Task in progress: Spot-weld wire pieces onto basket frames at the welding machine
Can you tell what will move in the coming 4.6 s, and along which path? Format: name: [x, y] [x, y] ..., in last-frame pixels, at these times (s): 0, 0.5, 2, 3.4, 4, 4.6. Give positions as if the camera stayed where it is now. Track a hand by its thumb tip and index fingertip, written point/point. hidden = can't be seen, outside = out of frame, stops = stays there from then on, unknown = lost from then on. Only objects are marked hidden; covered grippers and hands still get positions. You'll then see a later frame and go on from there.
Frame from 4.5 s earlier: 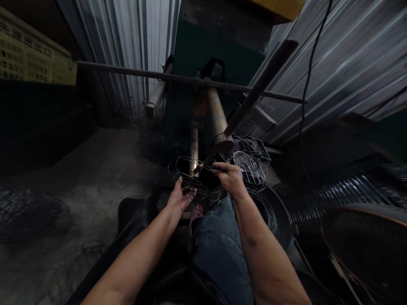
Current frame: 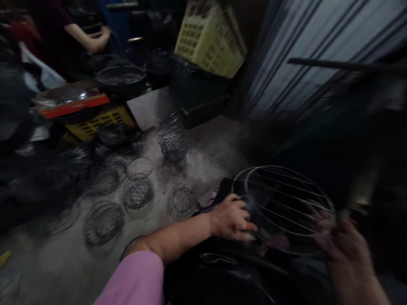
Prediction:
round wire basket frame: [284, 206] [338, 240] outside outside [354, 259] outside
thin curved wire piece: hidden hidden hidden outside [391, 264] outside
left hand: [247, 240]/[253, 229] [296, 222]/[292, 176] outside outside [317, 236]/[312, 209] [349, 217]/[392, 194]
right hand: [330, 206]/[313, 208] outside/[392, 293] outside outside [384, 231]/[362, 220] outside

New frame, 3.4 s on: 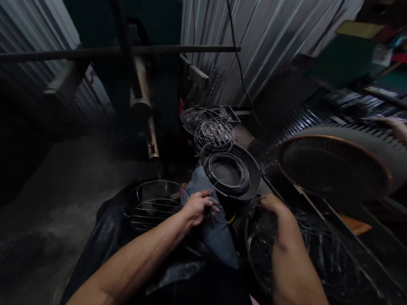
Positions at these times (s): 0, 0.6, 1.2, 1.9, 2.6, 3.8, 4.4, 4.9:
round wire basket frame: [156, 206] [147, 213] [134, 187] [151, 170] [149, 159] stops
thin curved wire piece: [230, 206] [160, 193] [146, 168] [153, 159] [150, 151] [151, 146] stops
left hand: [213, 204]/[214, 191] [135, 216]/[126, 197] [124, 191]/[114, 164] [139, 177]/[141, 162] [138, 168]/[139, 156] [137, 163]/[137, 151] stops
right hand: [258, 199]/[253, 198] [145, 179]/[138, 181] [152, 166]/[149, 164] [166, 161]/[168, 161] [166, 151]/[169, 153] [166, 146]/[169, 148] stops

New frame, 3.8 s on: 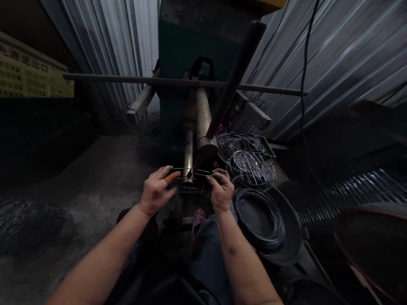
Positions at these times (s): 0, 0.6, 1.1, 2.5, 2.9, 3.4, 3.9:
left hand: [176, 184]/[179, 173] [175, 186]/[178, 173] [175, 185]/[177, 171] [188, 187]/[182, 183] [188, 189]/[183, 185] [178, 183]/[183, 189] [177, 184]/[183, 189]
right hand: [208, 175]/[210, 177] [207, 175]/[209, 177] [207, 175]/[209, 178] [202, 180]/[199, 183] [211, 196]/[212, 193] [205, 191]/[203, 194] [203, 191]/[198, 192]

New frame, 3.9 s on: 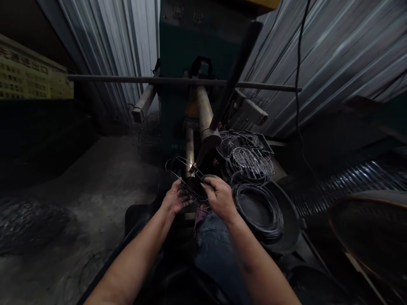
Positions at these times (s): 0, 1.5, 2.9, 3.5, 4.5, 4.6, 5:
round wire basket frame: [189, 180] [198, 184] [191, 180] [193, 181] [189, 184] [189, 184] [190, 180]
left hand: [180, 179]/[186, 184] [197, 197]/[187, 176] [192, 189]/[178, 173] [194, 184]/[185, 174] [185, 183]/[180, 180] [184, 183]/[180, 180] [185, 180]/[180, 177]
right hand: [205, 183]/[201, 184] [213, 197]/[211, 199] [211, 191]/[205, 192] [210, 182]/[206, 184] [205, 193]/[204, 193] [206, 193]/[204, 193] [205, 185]/[201, 186]

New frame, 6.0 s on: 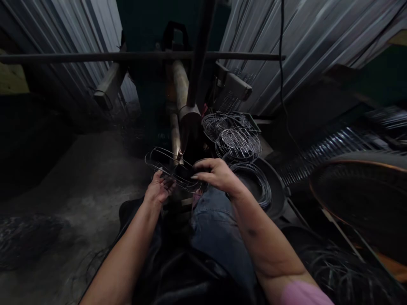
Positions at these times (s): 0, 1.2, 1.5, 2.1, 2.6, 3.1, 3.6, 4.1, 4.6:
round wire basket frame: [174, 169] [177, 168] [180, 167] [182, 167] [180, 172] [177, 171] [177, 171] [176, 168] [178, 165]
left hand: [161, 168]/[166, 174] [166, 166]/[171, 170] [168, 165]/[174, 171] [189, 182]/[178, 167] [185, 186]/[173, 168] [182, 185]/[170, 168] [183, 185]/[170, 168] [181, 184]/[169, 169] [182, 177]/[170, 162]
right hand: [193, 175]/[192, 171] [198, 171]/[194, 172] [197, 165]/[193, 166] [207, 177]/[206, 167] [195, 177]/[191, 177] [192, 177]/[190, 177] [189, 175]/[186, 174] [191, 174]/[187, 175] [190, 164]/[185, 166]

